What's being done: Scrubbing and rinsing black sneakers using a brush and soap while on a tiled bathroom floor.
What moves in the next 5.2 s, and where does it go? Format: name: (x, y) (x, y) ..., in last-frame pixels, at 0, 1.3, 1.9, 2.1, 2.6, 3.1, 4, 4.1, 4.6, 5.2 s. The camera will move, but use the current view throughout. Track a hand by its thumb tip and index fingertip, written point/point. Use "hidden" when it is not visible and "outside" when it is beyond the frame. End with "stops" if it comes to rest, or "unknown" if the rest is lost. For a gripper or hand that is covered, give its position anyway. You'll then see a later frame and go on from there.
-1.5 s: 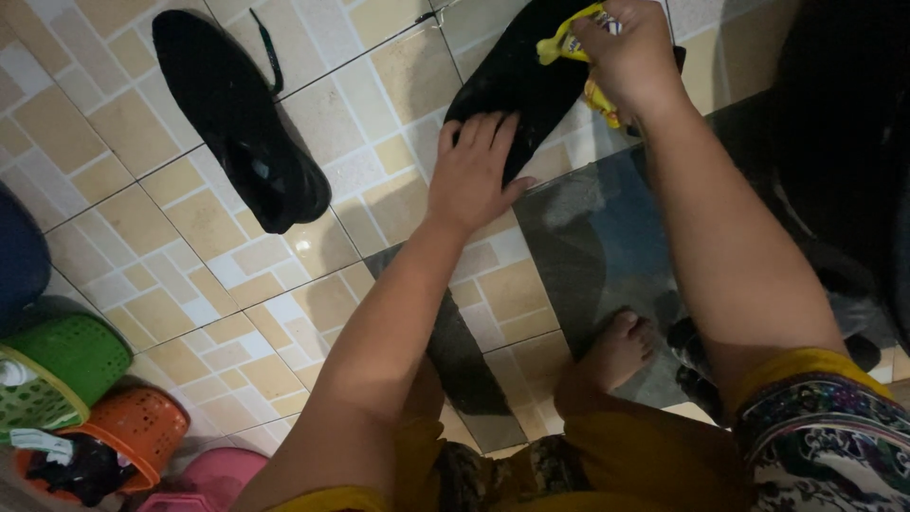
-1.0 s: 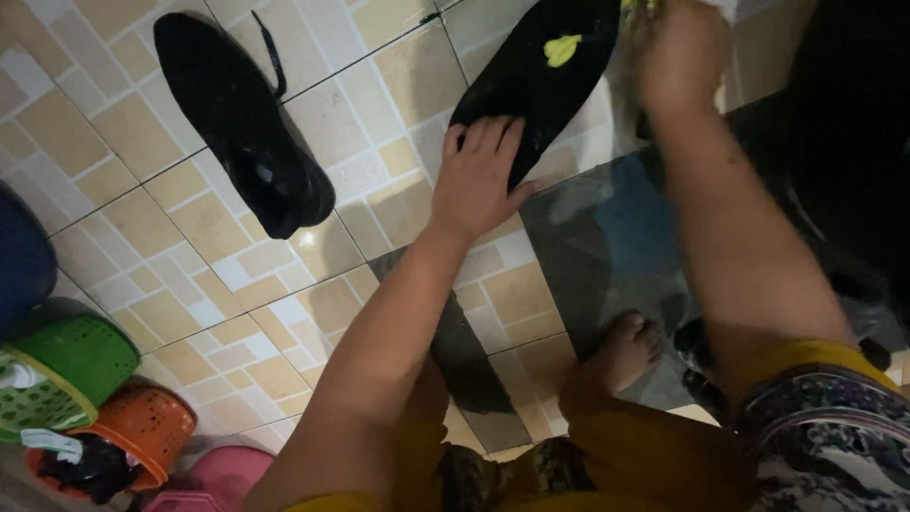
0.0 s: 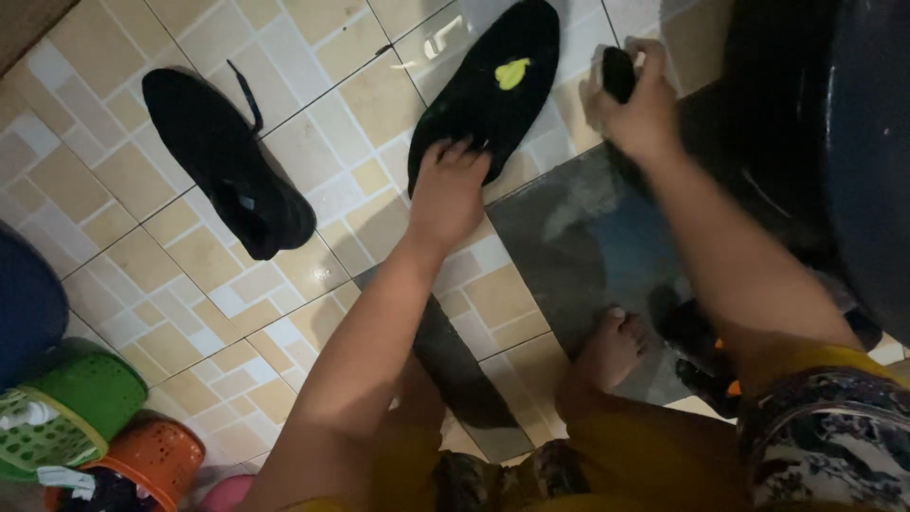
black sneaker: (486, 97) (480, 119) (483, 126) (484, 129) (471, 127) (467, 137) (469, 137) (482, 134) (471, 125) (469, 124)
black scrub brush: (619, 77) (552, 54) (544, 85) (500, 159) (527, 98) (478, 150) (523, 94) (549, 84) (491, 113) (482, 120)
left hand: (479, 189)/(487, 160) (489, 163)/(465, 126) (462, 149)/(474, 166) (445, 148)/(460, 151) (440, 154)/(460, 152) (420, 164)/(440, 153) (450, 155)/(450, 151) (447, 152)/(451, 141) (433, 147)/(450, 133) (398, 138)/(458, 132)
right hand: (597, 89)/(629, 42) (528, 88)/(537, 61) (520, 119)/(511, 90) (491, 167)/(495, 145) (489, 120)/(501, 136) (472, 135)/(488, 142) (527, 112)/(541, 71) (540, 95)/(554, 56) (480, 145)/(485, 107) (471, 153)/(472, 108)

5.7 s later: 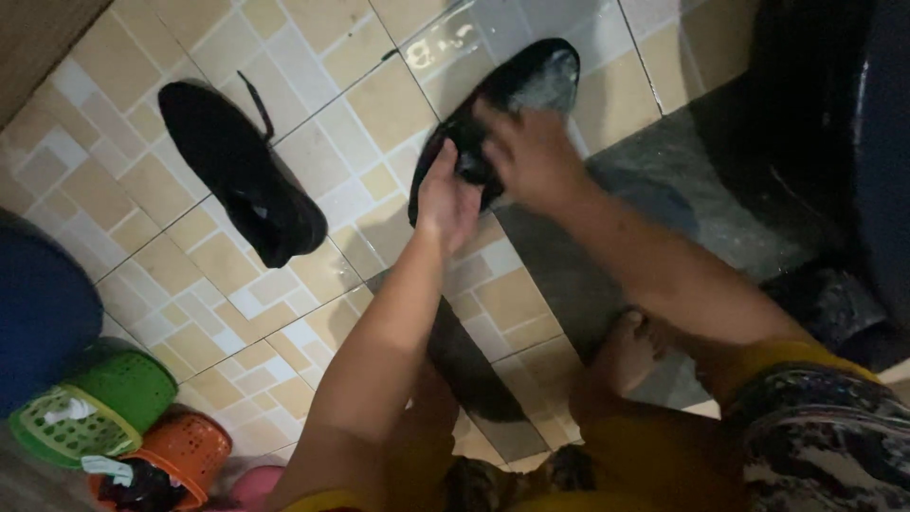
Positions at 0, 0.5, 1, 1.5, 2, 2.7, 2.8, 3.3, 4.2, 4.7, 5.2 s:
black sneaker: (481, 117) (496, 108) (489, 125) (496, 133) (495, 134) (494, 124) (480, 139) (474, 140) (499, 127) (516, 99) (526, 109)
black scrub brush: (498, 125) (473, 142) (500, 131) (555, 92) (540, 147) (479, 144) (524, 90) (513, 41) (491, 157) (493, 117) (509, 147)
left hand: (442, 138)/(469, 133) (447, 139)/(473, 132) (449, 148)/(474, 137) (484, 139)/(480, 122) (470, 145)/(469, 127) (444, 158)/(465, 146) (445, 158)/(463, 148) (451, 157)/(467, 154) (452, 147)/(474, 136) (455, 131)/(483, 121) (466, 138)/(491, 123)
right hand: (484, 144)/(482, 105) (476, 171)/(475, 129) (498, 152)/(503, 119) (527, 131)/(530, 89) (539, 136)/(550, 114) (473, 164)/(467, 119) (503, 132)/(497, 95) (481, 89)/(481, 52) (489, 168)/(483, 126) (488, 144)/(489, 99) (499, 180)/(491, 138)

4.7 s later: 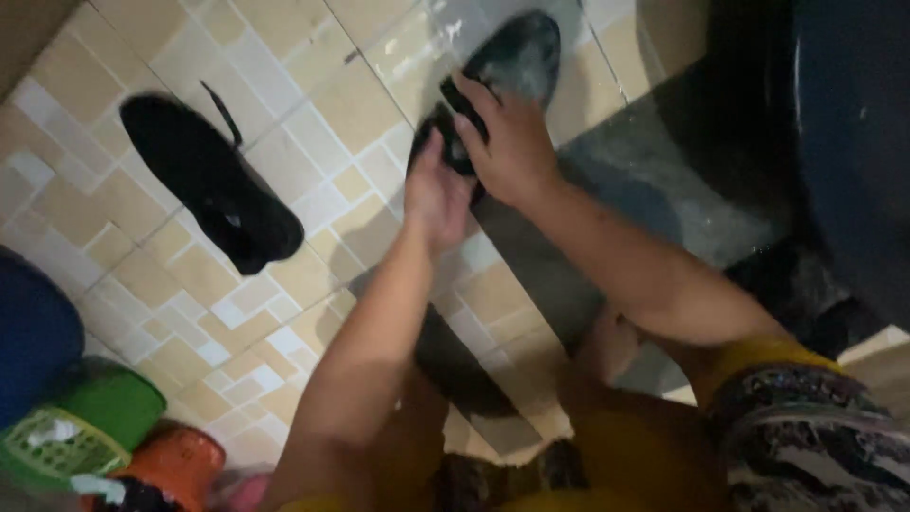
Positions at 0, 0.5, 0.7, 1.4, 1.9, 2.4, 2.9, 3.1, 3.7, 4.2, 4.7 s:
black sneaker: (491, 88) (501, 97) (502, 93) (503, 88) (497, 81) (488, 80) (465, 87) (463, 122) (492, 133) (497, 141) (508, 113)
black scrub brush: (465, 110) (485, 138) (475, 138) (485, 141) (532, 37) (509, 105) (496, 92) (494, 125) (505, 150) (532, 70) (499, 136)
left hand: (431, 126)/(459, 113) (443, 132)/(467, 115) (449, 133)/(480, 121) (441, 132)/(471, 124) (456, 124)/(483, 117) (476, 100)/(493, 95) (458, 117)/(471, 113) (456, 145)/(475, 134) (496, 172)/(502, 162) (514, 186)/(505, 171) (516, 194)/(513, 189)
right hand: (463, 137)/(459, 91) (478, 172)/(466, 130) (477, 147)/(480, 103) (472, 159)/(481, 108) (511, 68)/(534, 32) (502, 127)/(526, 78) (492, 126)/(506, 71) (485, 137)/(490, 87) (498, 132)/(508, 79) (511, 81)/(531, 42) (491, 131)/(494, 83)

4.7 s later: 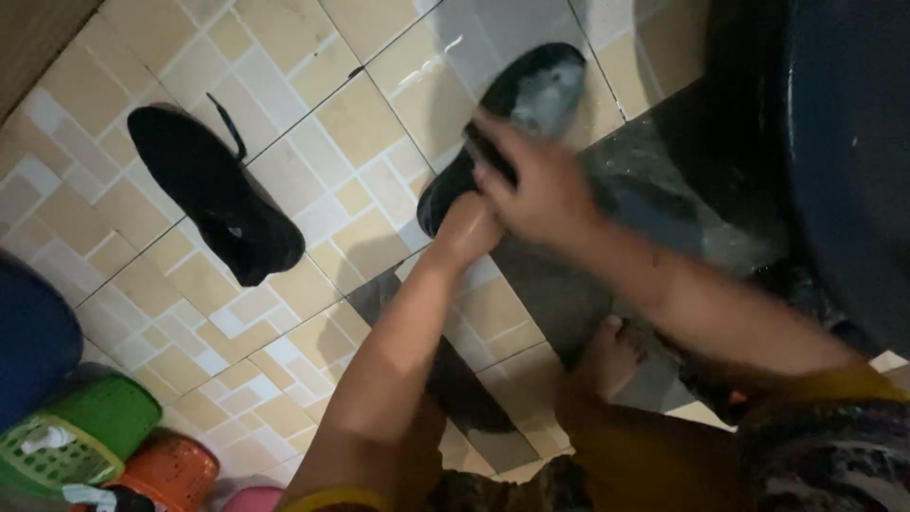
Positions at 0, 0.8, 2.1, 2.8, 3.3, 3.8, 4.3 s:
black sneaker: (500, 125) (502, 158) (497, 154) (502, 164) (493, 167) (500, 154) (499, 151)
black scrub brush: (491, 154) (558, 107) (563, 87) (562, 117) (517, 125) (569, 79) (523, 152)
left hand: (509, 207)/(505, 202) (514, 213)/(511, 219) (519, 219)/(517, 224) (519, 222)/(514, 224) (521, 215)/(512, 213) (519, 213)/(507, 210) (480, 164)/(488, 155)
right hand: (482, 149)/(485, 100) (529, 130)/(539, 87) (534, 146)/(530, 119) (531, 143)/(541, 99) (537, 125)/(527, 73) (545, 117)/(549, 69) (515, 167)/(520, 124)

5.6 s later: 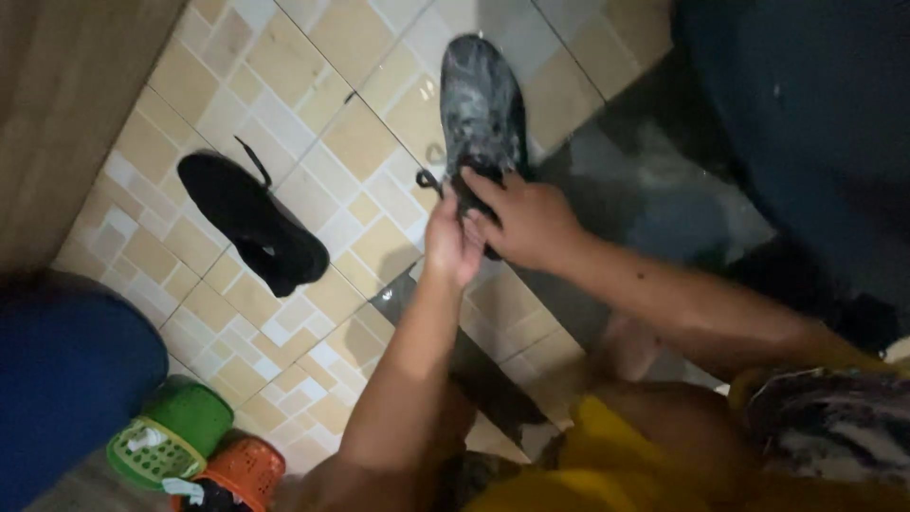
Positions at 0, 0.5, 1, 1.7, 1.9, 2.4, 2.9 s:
black sneaker: (482, 139) (481, 156) (469, 160) (480, 167) (474, 168) (460, 174) (476, 169)
black scrub brush: (479, 196) (541, 166) (511, 211) (502, 135) (502, 158) (490, 178) (493, 202)
left hand: (451, 183)/(469, 175) (430, 212)/(397, 197) (444, 203)/(442, 159) (442, 206)/(439, 169) (442, 217)/(423, 199) (472, 198)/(477, 195) (437, 198)/(473, 182)
right hand: (476, 195)/(476, 155) (531, 172)/(538, 134) (508, 216)/(518, 179) (491, 163)/(496, 122) (499, 171)/(510, 131) (488, 185)/(497, 157) (488, 210)/(491, 166)

